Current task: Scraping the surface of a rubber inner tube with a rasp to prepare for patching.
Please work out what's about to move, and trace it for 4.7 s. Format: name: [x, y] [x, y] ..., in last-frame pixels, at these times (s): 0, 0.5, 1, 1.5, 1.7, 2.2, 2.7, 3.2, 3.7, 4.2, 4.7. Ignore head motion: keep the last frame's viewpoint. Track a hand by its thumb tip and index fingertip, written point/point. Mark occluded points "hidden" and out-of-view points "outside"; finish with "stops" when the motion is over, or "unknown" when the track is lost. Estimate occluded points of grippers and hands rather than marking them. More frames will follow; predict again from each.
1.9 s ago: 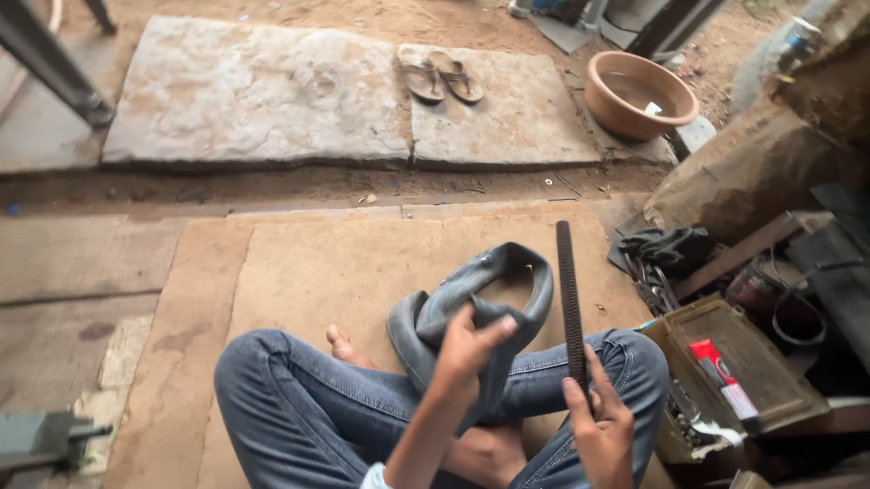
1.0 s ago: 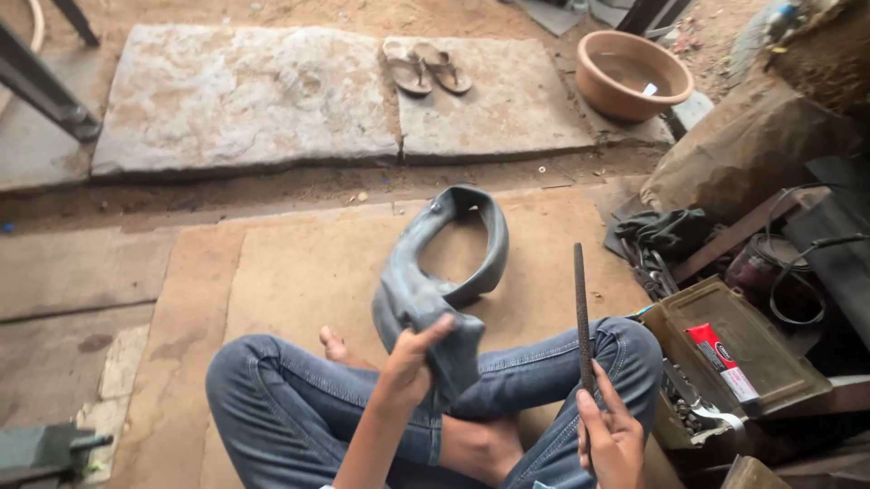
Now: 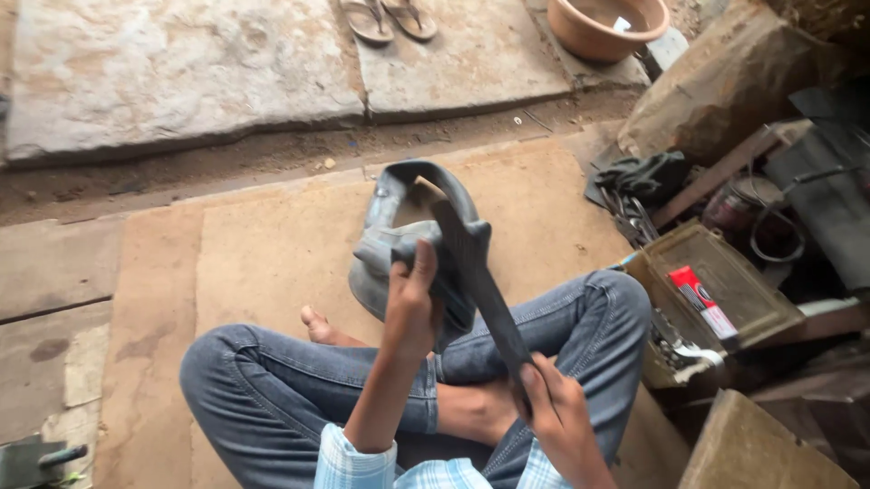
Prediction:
gray rubber inner tube: [415, 240] [407, 240] [415, 266] [424, 270] [398, 254] [413, 265] [415, 290] [400, 262] [391, 258] [385, 251] [397, 253]
long dark metal rasp: [483, 296] [498, 289] [511, 261] [532, 252] [496, 296] [518, 294] [514, 289] [495, 323] [486, 330] [451, 341] [467, 326]
left hand: [419, 250]/[432, 256] [412, 241]/[436, 260] [483, 280]/[485, 292] [522, 296]/[518, 308] [455, 256]/[461, 291] [496, 281]/[501, 291] [473, 284]/[502, 309] [441, 280]/[441, 283] [434, 304]/[395, 291] [399, 301]/[385, 267] [330, 297]/[381, 247]
right hand: [525, 372]/[517, 388] [529, 358]/[519, 386] [524, 315]/[512, 346] [544, 293]/[532, 321] [526, 355]/[519, 373] [545, 351]/[537, 379] [532, 324]/[522, 357] [530, 395]/[529, 416] [509, 394]/[506, 400] [483, 404]/[481, 407] [490, 397]/[494, 423]

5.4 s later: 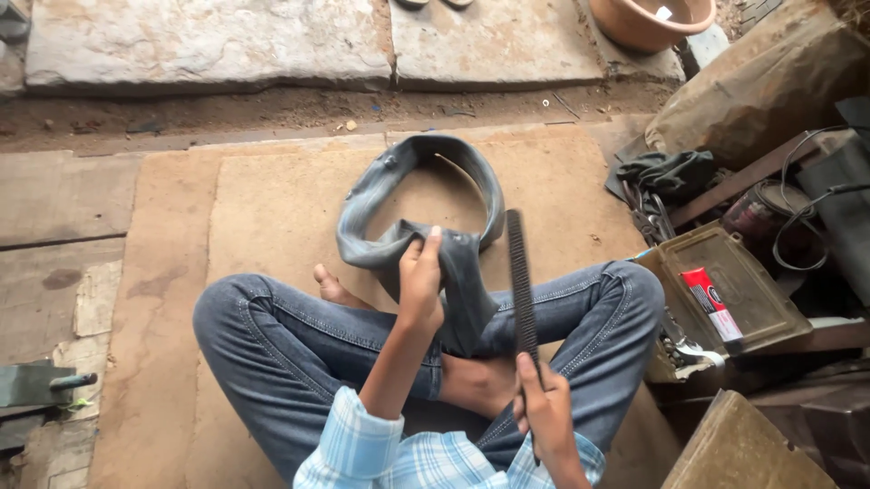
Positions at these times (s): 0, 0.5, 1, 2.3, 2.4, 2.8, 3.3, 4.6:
gray rubber inner tube: [415, 235] [428, 225] [421, 231] [433, 233] [435, 241] [427, 226] [417, 221] [422, 200]
long dark metal rasp: [523, 310] [502, 279] [496, 265] [505, 263] [521, 244] [494, 314] [475, 266] [545, 301]
left hand: [430, 231]/[445, 232] [471, 260]/[466, 238] [470, 264]/[468, 243] [476, 264]/[471, 238] [493, 279]/[493, 252] [447, 254]/[439, 226] [429, 242]/[417, 207] [418, 213]/[436, 205]
right hand: [523, 357]/[515, 384] [516, 335]/[507, 346] [514, 325]/[507, 342] [521, 322]/[515, 342] [522, 280]/[513, 309] [520, 373]/[516, 381] [506, 338]/[498, 318] [562, 375]/[554, 351]

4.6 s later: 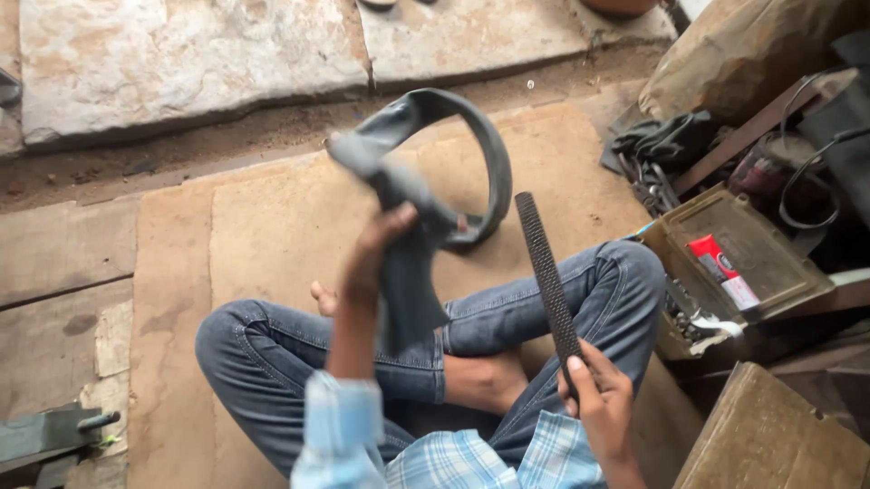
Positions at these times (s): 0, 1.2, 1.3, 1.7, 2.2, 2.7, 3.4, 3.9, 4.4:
gray rubber inner tube: [411, 200] [427, 253] [426, 248] [408, 245] [425, 251] [424, 246] [415, 247] [414, 250] [426, 246]
long dark metal rasp: [549, 288] [520, 223] [523, 212] [535, 291] [505, 218] [525, 298] [519, 289] [506, 318] [504, 283]
left hand: [407, 213]/[427, 203] [466, 245]/[526, 240] [462, 244]/[511, 243] [421, 226]/[472, 221] [456, 238]/[501, 248] [470, 234]/[492, 241] [478, 247]/[490, 254] [441, 230]/[476, 232] [463, 268]/[460, 256]
right hand: [572, 362]/[564, 338] [542, 285]/[526, 309] [549, 276]/[530, 301] [565, 369]/[550, 389] [542, 285]/[528, 315] [558, 370]/[558, 389] [547, 352]/[539, 378] [536, 381]/[530, 389] [533, 343]/[522, 367]

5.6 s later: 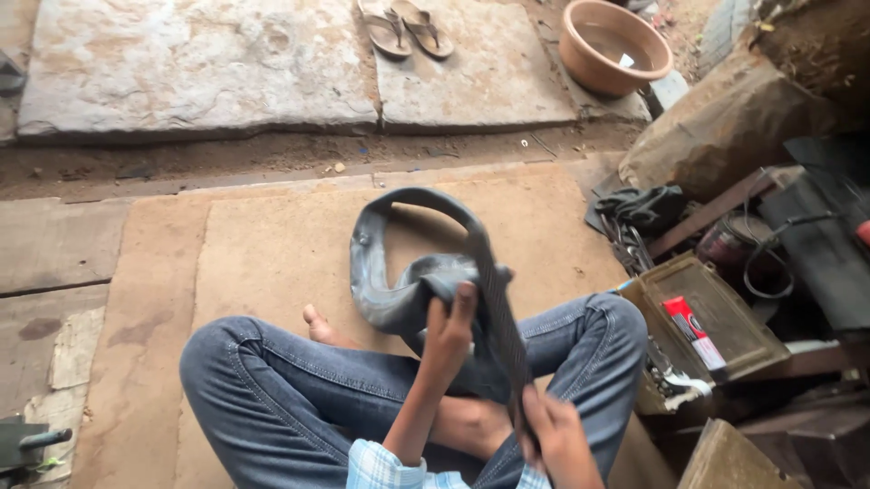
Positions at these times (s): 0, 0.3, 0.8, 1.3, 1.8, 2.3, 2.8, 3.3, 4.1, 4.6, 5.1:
gray rubber inner tube: [421, 285] [437, 310] [424, 302] [417, 293] [426, 311] [434, 312] [434, 312] [435, 313] [436, 318] stops
long dark metal rasp: [504, 330] [544, 274] [514, 330] [500, 346] [522, 314] [529, 268] [528, 289] [537, 289] [558, 277] [538, 264] [546, 300]
left hand: [465, 287]/[479, 291] [524, 319]/[527, 321] [488, 314]/[495, 306] [471, 287]/[490, 285] [502, 310]/[514, 321] [505, 321]/[513, 340] [499, 325]/[502, 321] [515, 323]/[515, 335] [527, 325]/[526, 349] [524, 320]/[517, 342] [526, 324]/[552, 326]
right hand: [530, 395]/[520, 424] [556, 331]/[540, 371] [531, 383]/[525, 421] [526, 413]/[522, 444] [536, 373]/[525, 414] [544, 332]/[528, 370] [533, 357]/[516, 398] [544, 363]/[527, 390] [565, 350]/[544, 376] [545, 342]/[525, 377] [541, 367]/[528, 397]

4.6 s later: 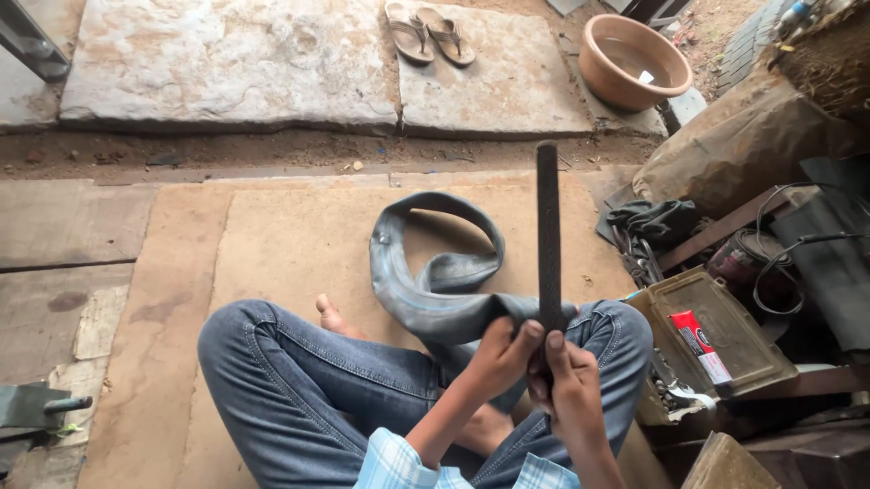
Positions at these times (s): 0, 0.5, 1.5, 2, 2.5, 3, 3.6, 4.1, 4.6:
long dark metal rasp: [549, 265] [556, 301] [527, 343] [556, 330] [583, 294] [570, 262] [566, 269] [561, 259] [535, 284]
left hand: [534, 318]/[526, 341] [536, 320]/[561, 324] [494, 310]/[504, 333] [489, 307]/[501, 325] [516, 316]/[527, 305] [548, 340]/[552, 326] [555, 346]/[557, 337] [550, 330]/[546, 344] [510, 316]/[520, 337]
right hand: [554, 342]/[533, 375] [549, 367]/[535, 397] [539, 404]/[527, 436] [570, 396]/[556, 425] [585, 363]/[565, 396] [579, 328]/[564, 364] [580, 335]/[566, 371] [578, 323]/[566, 363] [546, 355]/[535, 390]

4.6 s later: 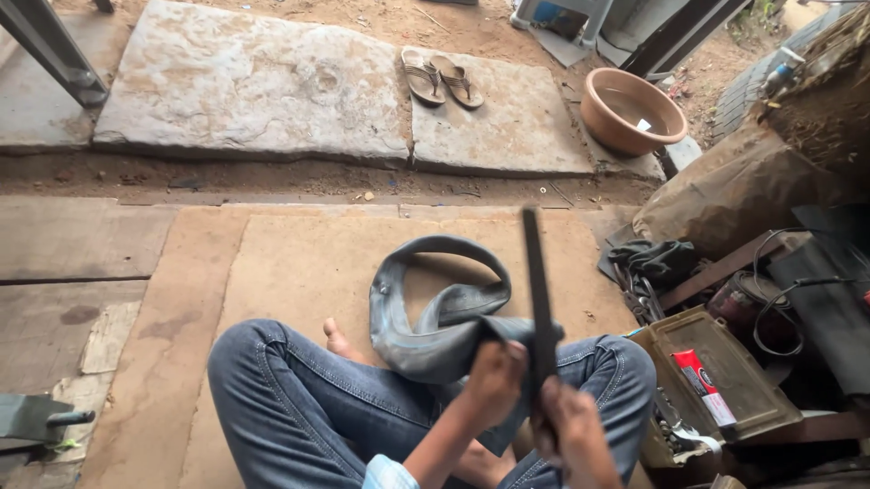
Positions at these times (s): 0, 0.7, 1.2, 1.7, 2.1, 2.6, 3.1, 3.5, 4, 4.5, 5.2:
gray rubber inner tube: [449, 337] [456, 354] [461, 314] [452, 316] [452, 318] [455, 325] [460, 330] [453, 337] [451, 341] [443, 321] [462, 331]
long dark metal rasp: [541, 315] [538, 327] [528, 338] [517, 378] [538, 342] [563, 328] [563, 303] [551, 335] [534, 353] [523, 357] [543, 321]
left hand: [517, 343]/[526, 366] [527, 377]/[519, 407] [512, 326]/[528, 320] [488, 325]/[505, 325] [528, 337]/[530, 340] [529, 338]/[527, 356] [555, 359]/[556, 361] [526, 341]/[532, 346] [516, 356]/[519, 345] [488, 318]/[515, 316] [535, 333]/[551, 331]
right hand: [550, 386]/[538, 422] [563, 400]/[545, 434] [541, 405]/[536, 445] [529, 459]/[537, 441] [553, 409]/[540, 442] [568, 384]/[550, 417] [580, 360]/[562, 398] [560, 391]/[546, 434] [544, 421]/[534, 473] [550, 430]/[541, 463] [553, 377]/[543, 412]

